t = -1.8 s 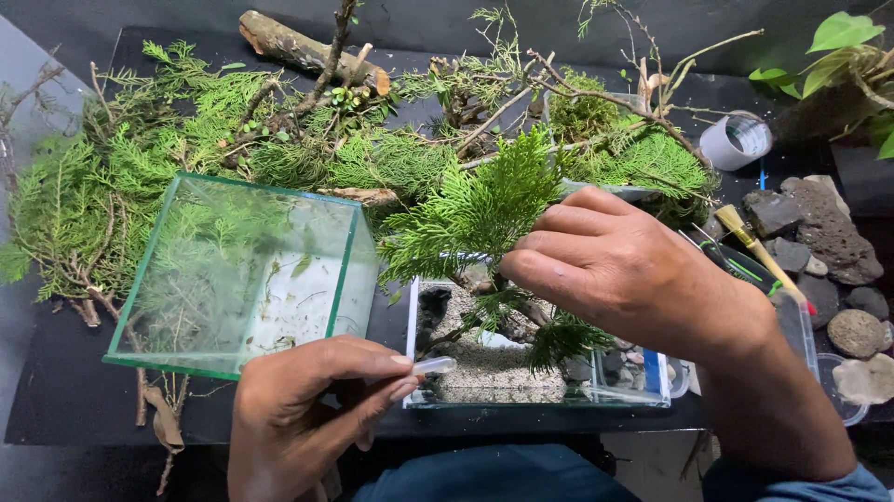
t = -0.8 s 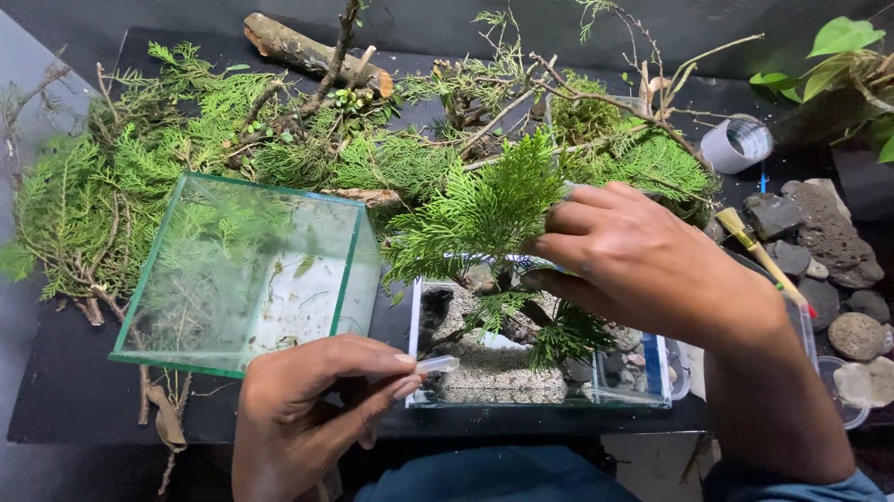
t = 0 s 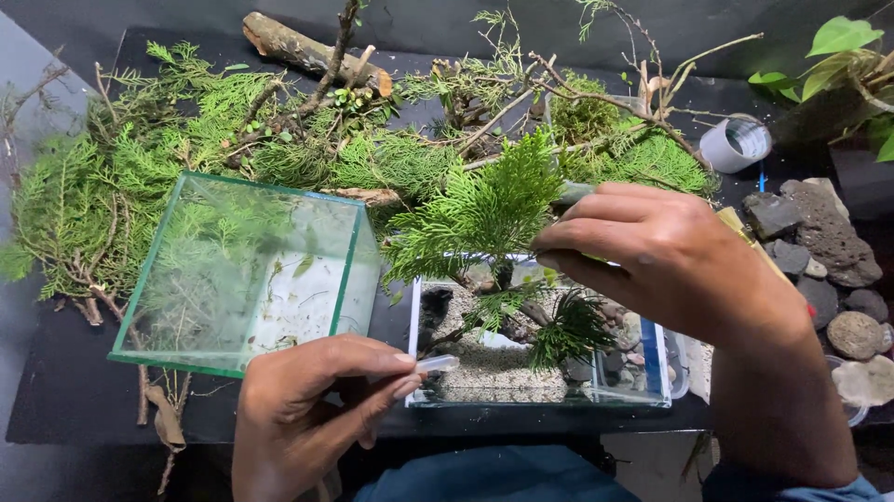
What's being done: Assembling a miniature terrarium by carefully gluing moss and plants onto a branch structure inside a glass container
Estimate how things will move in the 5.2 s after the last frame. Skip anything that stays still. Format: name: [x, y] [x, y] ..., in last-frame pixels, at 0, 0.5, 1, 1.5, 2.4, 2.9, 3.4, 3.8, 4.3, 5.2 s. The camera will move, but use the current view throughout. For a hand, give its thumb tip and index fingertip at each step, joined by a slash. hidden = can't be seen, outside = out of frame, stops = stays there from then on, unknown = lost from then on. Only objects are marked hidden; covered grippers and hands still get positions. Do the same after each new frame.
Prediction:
right hand: [546, 263]/[542, 246] [525, 265]/[531, 246] [528, 257]/[536, 248] [530, 253]/[539, 253] [523, 253]/[549, 270] [549, 247]/[542, 256] [549, 272]/[526, 266] [533, 286]/[519, 274] [525, 261]/[529, 253] [543, 274]/[527, 259]

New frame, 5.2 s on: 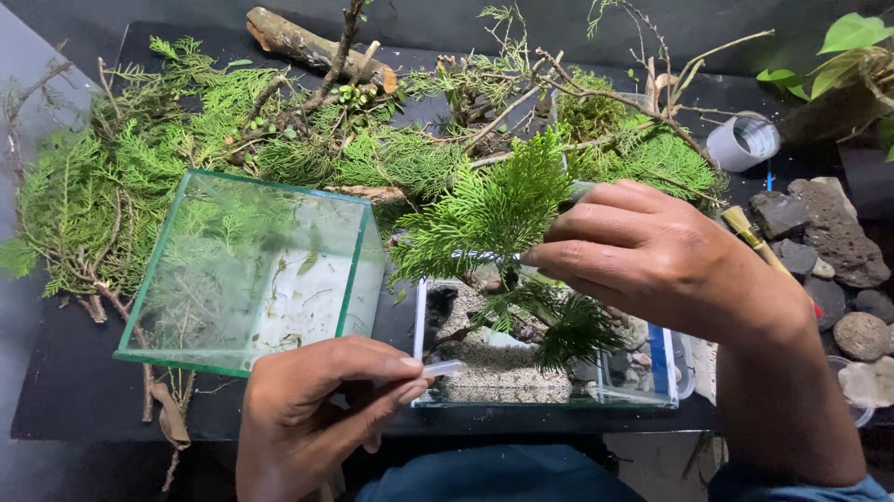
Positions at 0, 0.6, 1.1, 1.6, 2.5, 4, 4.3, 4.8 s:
small clear plastic tube: [443, 368] [443, 368] [442, 369] [453, 368] [517, 413] [509, 402] [514, 399] [512, 381]
small light green cypress sprig: [555, 293] [565, 297] [741, 249] hidden hidden hidden hidden hidden
left hand: [421, 397]/[418, 375] [422, 397]/[418, 375] [420, 392]/[416, 373] [428, 391]/[422, 371] [490, 436]/[494, 413] [487, 419]/[484, 397] [493, 417]/[491, 396] [490, 405]/[496, 380]
right hand: [552, 275]/[536, 260] [565, 275]/[546, 264] [759, 215]/[741, 199] unknown

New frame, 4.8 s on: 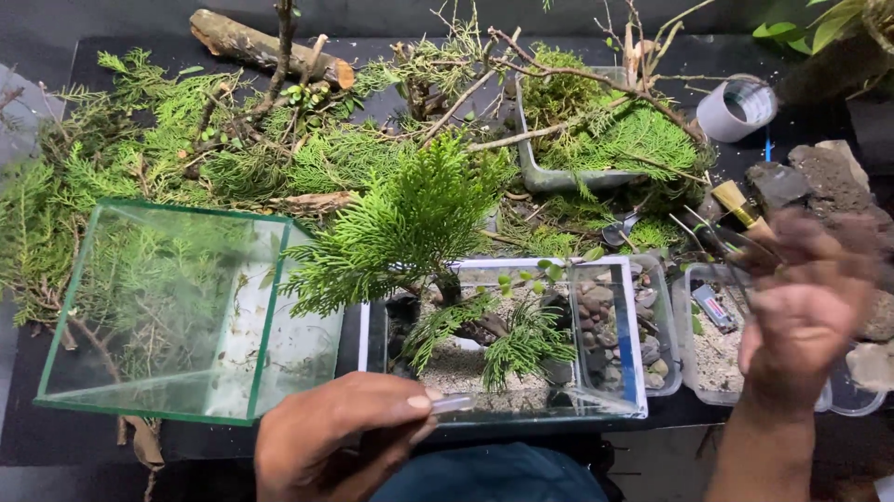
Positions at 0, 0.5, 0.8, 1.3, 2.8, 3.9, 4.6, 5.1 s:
small clear plastic tube: [448, 403] [435, 411] [430, 401] [443, 390] [485, 414] [718, 351] [706, 332] [705, 334]
small labeled glue bottle: [714, 308] [714, 308] [711, 304] [706, 297] [742, 295] [706, 332] [685, 335] [679, 337]
left hand: [428, 429]/[426, 405] [413, 433]/[409, 417] [406, 437]/[408, 417] [415, 419]/[424, 403] [452, 446]/[465, 429] [666, 382]/[699, 356] [660, 362]/[690, 339] [663, 366]/[689, 338]
right hand: [760, 288]/[774, 263] [802, 271]/[874, 262] [669, 296]/[666, 269] [700, 312]/[710, 291] [731, 310]/[787, 251] [741, 323]/[664, 338] [709, 311]/[649, 325] [698, 307]/[648, 332]

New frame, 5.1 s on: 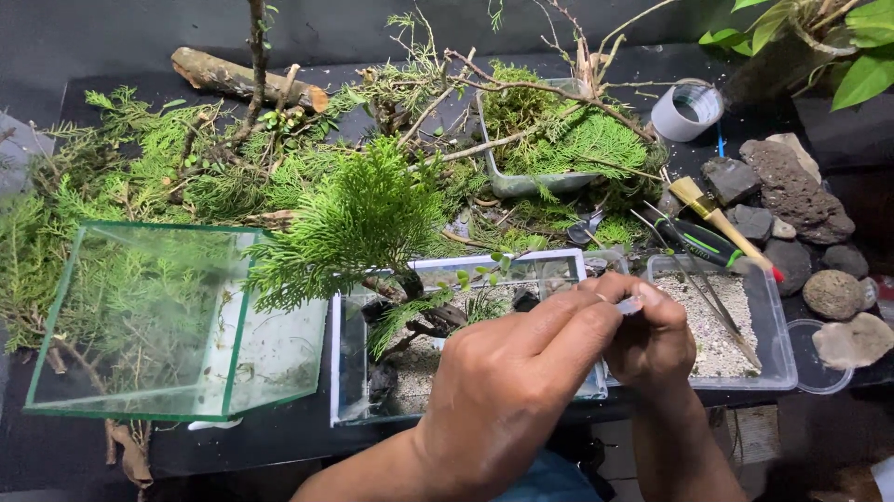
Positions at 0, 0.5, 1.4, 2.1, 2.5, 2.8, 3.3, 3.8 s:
left hand: [595, 340]/[614, 312] [591, 340]/[604, 322] [582, 332]/[612, 285] [585, 333]/[612, 285] [575, 334]/[614, 286] [576, 334]/[614, 286] [577, 329]/[599, 299] [578, 330]/[603, 292]

